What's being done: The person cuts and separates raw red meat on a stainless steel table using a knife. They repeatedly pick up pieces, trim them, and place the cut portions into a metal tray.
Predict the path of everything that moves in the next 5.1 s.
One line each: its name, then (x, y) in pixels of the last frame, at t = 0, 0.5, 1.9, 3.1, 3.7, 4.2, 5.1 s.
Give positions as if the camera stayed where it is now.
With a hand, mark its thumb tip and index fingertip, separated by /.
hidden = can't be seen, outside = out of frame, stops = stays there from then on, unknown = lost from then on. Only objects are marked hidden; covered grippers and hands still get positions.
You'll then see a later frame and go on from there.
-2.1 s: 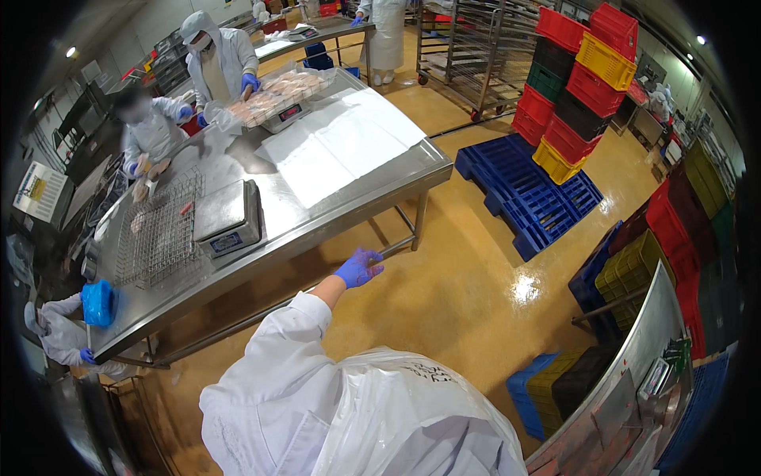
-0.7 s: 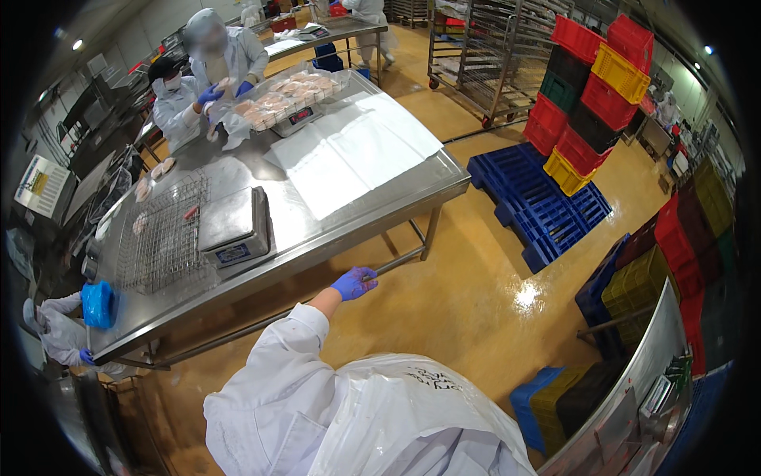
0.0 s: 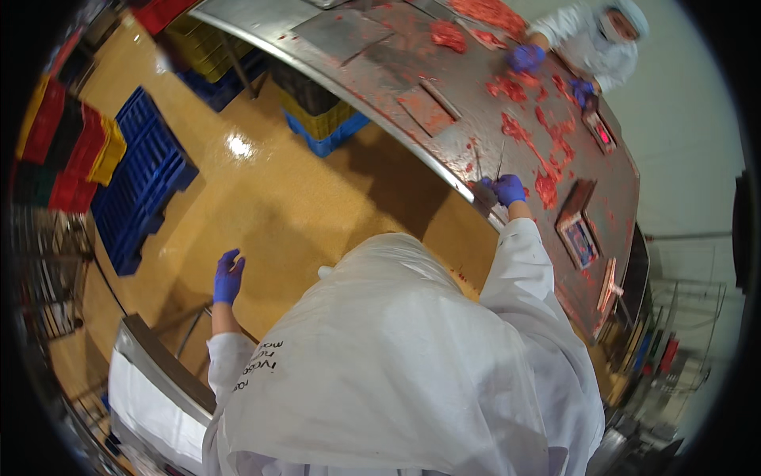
metal scissors: (490, 173) (497, 182) (519, 217) (517, 189) (521, 203) (522, 194) (504, 166)
lean red meat piece: (487, 39) (487, 39) (513, 89) (508, 103) (503, 113) (495, 156) (490, 147)
left hand: (241, 263)/(235, 254) (455, 156)/(465, 146) (507, 79)/(506, 77) (508, 99)/(503, 98) (502, 116)/(501, 112) (497, 138)/(496, 132) (487, 144)/(478, 142)
right hand: (477, 174)/(487, 182) (493, 199)/(496, 203) (509, 217)/(510, 230) (506, 189)/(506, 205) (508, 206)/(504, 212) (523, 197)/(503, 204) (517, 170)/(498, 179)

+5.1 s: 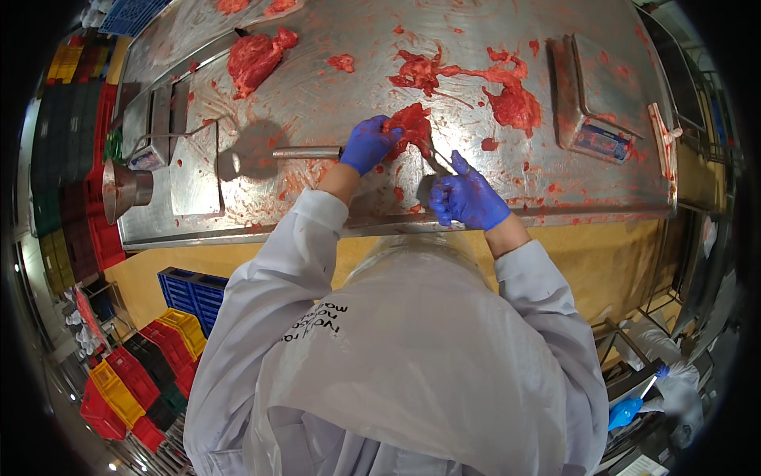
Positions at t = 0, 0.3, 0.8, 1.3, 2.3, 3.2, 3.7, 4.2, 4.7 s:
metal scissors: (435, 161) (412, 149) (449, 153) (403, 141) (436, 138) (390, 128) (389, 125) (381, 127) (395, 127)
lean red meat piece: (410, 126) (405, 125) (408, 123) (399, 114) (402, 120) (384, 106) (373, 97) (355, 97) (349, 85)
left hand: (402, 130)/(394, 129) (401, 130)/(396, 129) (385, 123)/(388, 124) (389, 123)/(381, 115) (365, 96)/(363, 81) (373, 121)/(367, 110) (357, 102)/(354, 92) (325, 96)/(325, 87) (331, 100)/(330, 89)
right hand: (457, 145)/(438, 192) (429, 130)/(414, 166) (460, 154)/(449, 188) (408, 137)/(413, 168) (451, 126)/(433, 168) (399, 117)/(390, 151) (399, 109)/(411, 139) (390, 115)/(398, 146) (367, 78)/(375, 100)

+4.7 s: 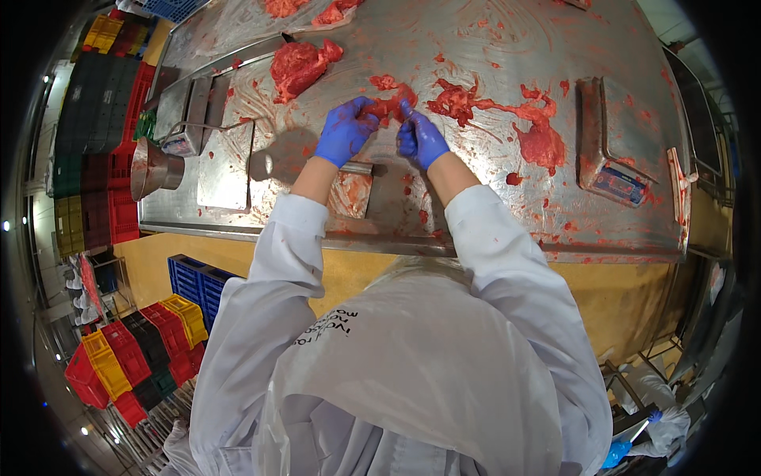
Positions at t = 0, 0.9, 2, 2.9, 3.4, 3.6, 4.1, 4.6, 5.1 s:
metal scissors: (428, 152) (452, 155) (388, 150) (376, 148) (356, 147) (376, 142) (429, 131) (463, 151) (417, 165)
lean red meat piece: (390, 106) (394, 126) (391, 125) (362, 127) (346, 125) (344, 119) (353, 89) (363, 105) (363, 105)
small red meat trimming: hidden hidden hidden hidden hidden hidden (382, 114) (398, 108) (411, 139)
left hand: (371, 117)/(370, 106) (398, 112)/(386, 106) (380, 122)/(367, 115) (344, 120)/(341, 120) (329, 122)/(326, 118) (338, 122)/(334, 114) (330, 94)/(329, 81) (400, 107)/(397, 102) (405, 133)/(396, 127)
right hand: (406, 101)/(412, 123) (476, 155)/(450, 192) (396, 156)/(395, 177) (392, 137)/(386, 173) (366, 122)/(364, 167) (359, 101)/(362, 136) (452, 112)/(430, 149) (497, 151)/(466, 179) (436, 163)/(427, 198)

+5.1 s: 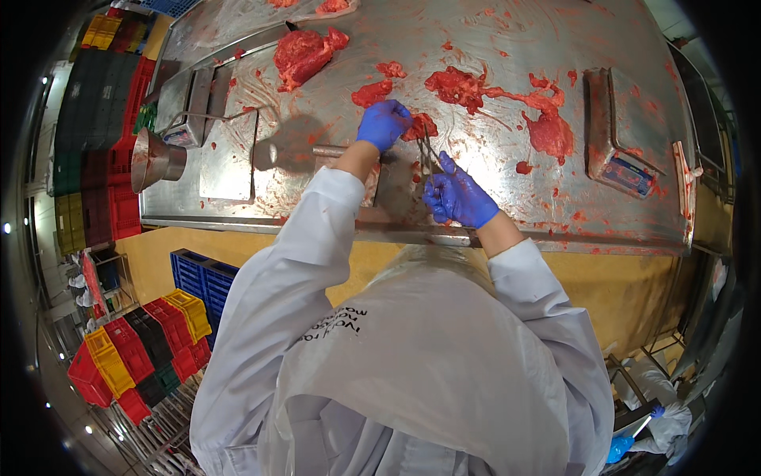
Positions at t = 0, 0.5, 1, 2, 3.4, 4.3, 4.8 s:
metal scissors: (426, 152) (425, 162) (415, 151) (407, 120) (396, 125) (485, 95) (557, 180)
lean red meat piece: (371, 93) (371, 93) (371, 93) (371, 93) (384, 110) (420, 81) hidden
dark red meat scraps: (458, 88) (458, 88) (458, 88) (458, 88) (458, 88) (463, 79) (490, 6)
small red meat trimming: (419, 126) (417, 124) (413, 120) (407, 106) (413, 95) hidden hidden
left hand: (412, 121)/(402, 115) (412, 126)/(401, 119) (402, 120)/(396, 119) (398, 109)/(387, 102) (384, 105)/(381, 94) (423, 102)/(414, 74) (508, 21)/(491, 7)
right hand: (445, 150)/(437, 186) (444, 163)/(437, 202) (423, 154)/(428, 180) (414, 118)/(417, 140) (415, 120)/(404, 160) (491, 97)/(478, 120) (563, 191)/(538, 211)

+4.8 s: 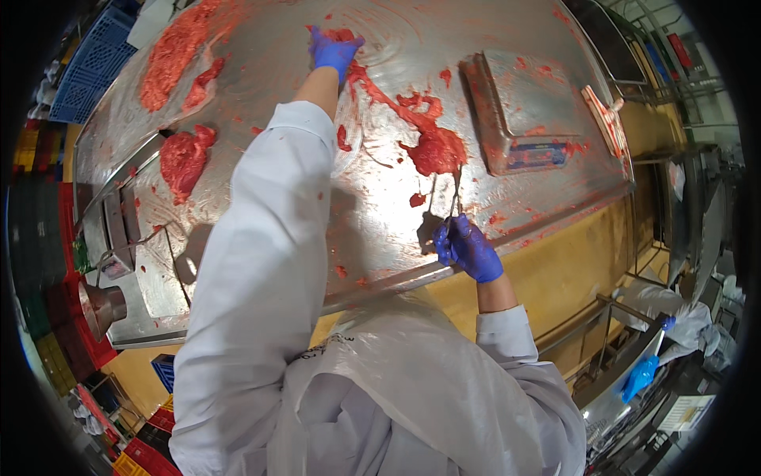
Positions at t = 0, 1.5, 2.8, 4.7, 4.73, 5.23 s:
metal scissors: (455, 202) (404, 207) (427, 201) (304, 149) (314, 135) (412, 172)
long stringy fatty meat piece: (434, 145) (401, 159) (378, 153) (297, 143) (298, 138) (253, 114)
left hand: (363, 47)/(344, 38) (381, 181)/(376, 175) (351, 185)/(330, 165) (273, 173)/(287, 146) (279, 175)/(293, 146) (230, 122)/(231, 90)
right hand: (465, 212)/(445, 240) (410, 205)/(410, 239) (439, 198)/(423, 237) (341, 135)/(323, 171) (338, 122)/(321, 154) (434, 162)/(411, 202)

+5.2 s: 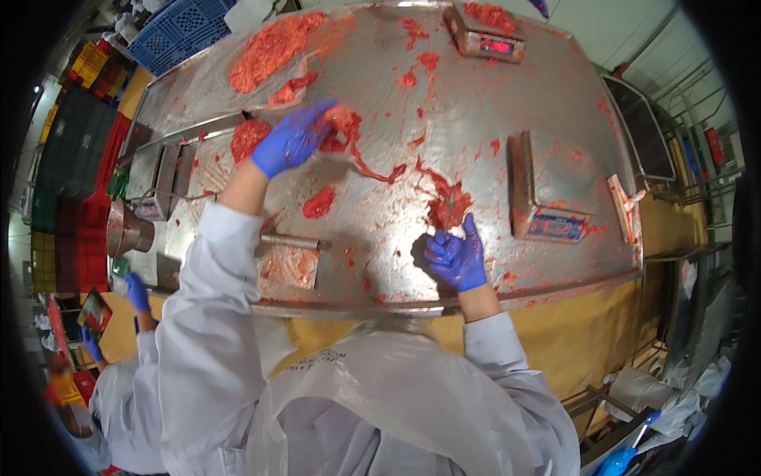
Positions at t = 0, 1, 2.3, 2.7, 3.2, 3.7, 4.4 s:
metal scissors: (451, 214) (423, 207) (482, 261) (475, 247) (487, 246) (487, 244) (500, 256)
long stringy fatty meat piece: (340, 129) (357, 127) (326, 110) stops
flat red meat offcut: (449, 209) (449, 209) (449, 209) (449, 209) (449, 209) (449, 209) (397, 191)
left hand: (326, 126)/(333, 102) (351, 130)/(364, 114) (418, 182)/(422, 175) (437, 188)/(439, 179) (412, 189)/(419, 174) (417, 132)/(421, 115) (374, 180)/(361, 168)
right hand: (470, 211)/(444, 237) (424, 217)/(421, 231) (490, 279)/(467, 292) (485, 263)/(462, 275) (495, 261)/(471, 279) (495, 258)/(474, 271) (504, 261)/(487, 269)

